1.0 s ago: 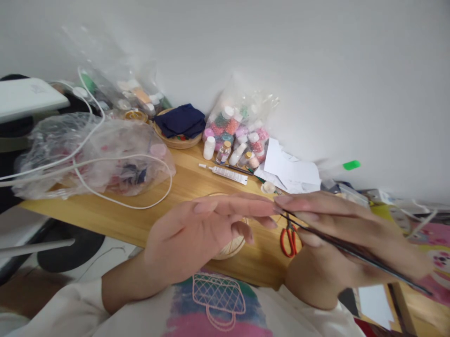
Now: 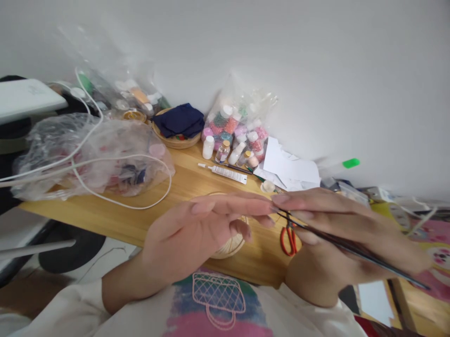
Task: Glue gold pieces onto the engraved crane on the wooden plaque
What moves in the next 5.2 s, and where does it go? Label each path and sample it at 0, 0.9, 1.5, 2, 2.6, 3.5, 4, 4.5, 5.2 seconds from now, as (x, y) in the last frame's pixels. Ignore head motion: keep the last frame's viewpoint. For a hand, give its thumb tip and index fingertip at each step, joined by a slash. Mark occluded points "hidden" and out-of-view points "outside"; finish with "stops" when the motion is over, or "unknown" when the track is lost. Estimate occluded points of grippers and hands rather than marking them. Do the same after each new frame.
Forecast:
left hand: (210, 199)/(264, 207) (208, 199)/(266, 209) (210, 199)/(265, 207) (215, 205)/(271, 205) (216, 205)/(274, 207) (218, 212)/(275, 208) (217, 207)/(276, 210) (216, 211)/(278, 209) (228, 214)/(281, 210)
right hand: (287, 228)/(288, 218) (286, 225)/(288, 219) (285, 226)/(287, 218) (285, 227)/(286, 224) (298, 231)/(296, 217) (291, 227)/(301, 212) (291, 230)/(302, 218) (298, 232)/(301, 222) (300, 236)/(303, 222)

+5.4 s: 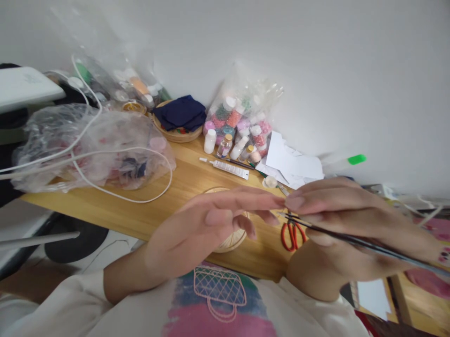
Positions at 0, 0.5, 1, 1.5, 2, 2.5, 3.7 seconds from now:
left hand: (229, 208)/(286, 203) (226, 210)/(287, 202) (228, 211)/(287, 203) (231, 213)/(287, 203) (232, 207)/(287, 199) (218, 194)/(279, 203) (220, 197)/(282, 206)
right hand: (305, 232)/(307, 218) (304, 216)/(314, 204) (303, 216)/(313, 204) (302, 210)/(317, 205) (307, 221)/(325, 210) (307, 221)/(326, 210) (318, 224)/(327, 209)

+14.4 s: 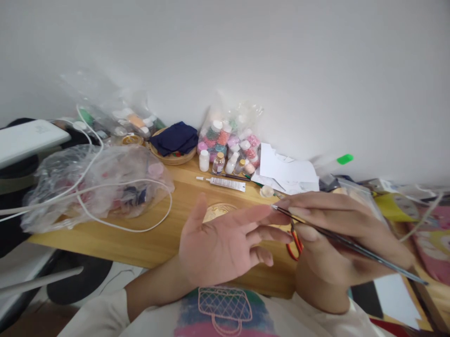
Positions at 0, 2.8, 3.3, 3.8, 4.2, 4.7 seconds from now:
black tweezers: hidden (315, 240) (331, 196) (281, 211) (266, 211) (261, 213)
round wooden plaque with engraved crane: (222, 223) (222, 223) (222, 223) (222, 223) (239, 245) (242, 251)
left hand: (211, 192)/(268, 208) (226, 192)/(219, 197) unknown

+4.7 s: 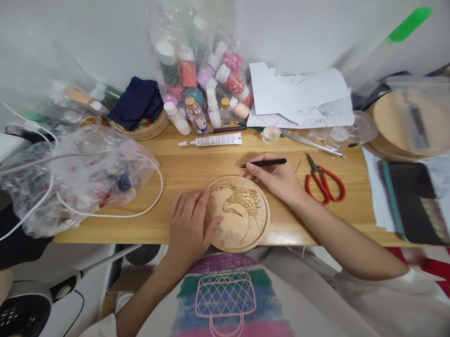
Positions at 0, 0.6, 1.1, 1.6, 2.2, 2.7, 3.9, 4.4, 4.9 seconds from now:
black tweezers: (264, 163) (261, 165) (263, 171) (264, 171) (259, 180) (257, 166) (250, 182) (256, 164) (256, 177)
round wooden plaque with engraved crane: (236, 213) (243, 220) stops
left hand: (217, 214)/(212, 189) (234, 223)/(232, 193) (236, 224)/(234, 192) (238, 225)/(234, 194) (240, 226)/(235, 196) (240, 225)/(234, 196) (240, 225)/(235, 197) (241, 224)/(235, 197) (241, 221)/(237, 196)
right hand: (243, 166)/(247, 167) (242, 167)/(244, 170) (244, 173)/(246, 176) (245, 173)/(246, 175) (245, 184)/(237, 180) (250, 172)/(246, 157) (244, 186)/(239, 183) (265, 175)/(244, 170) (241, 179)/(228, 174)

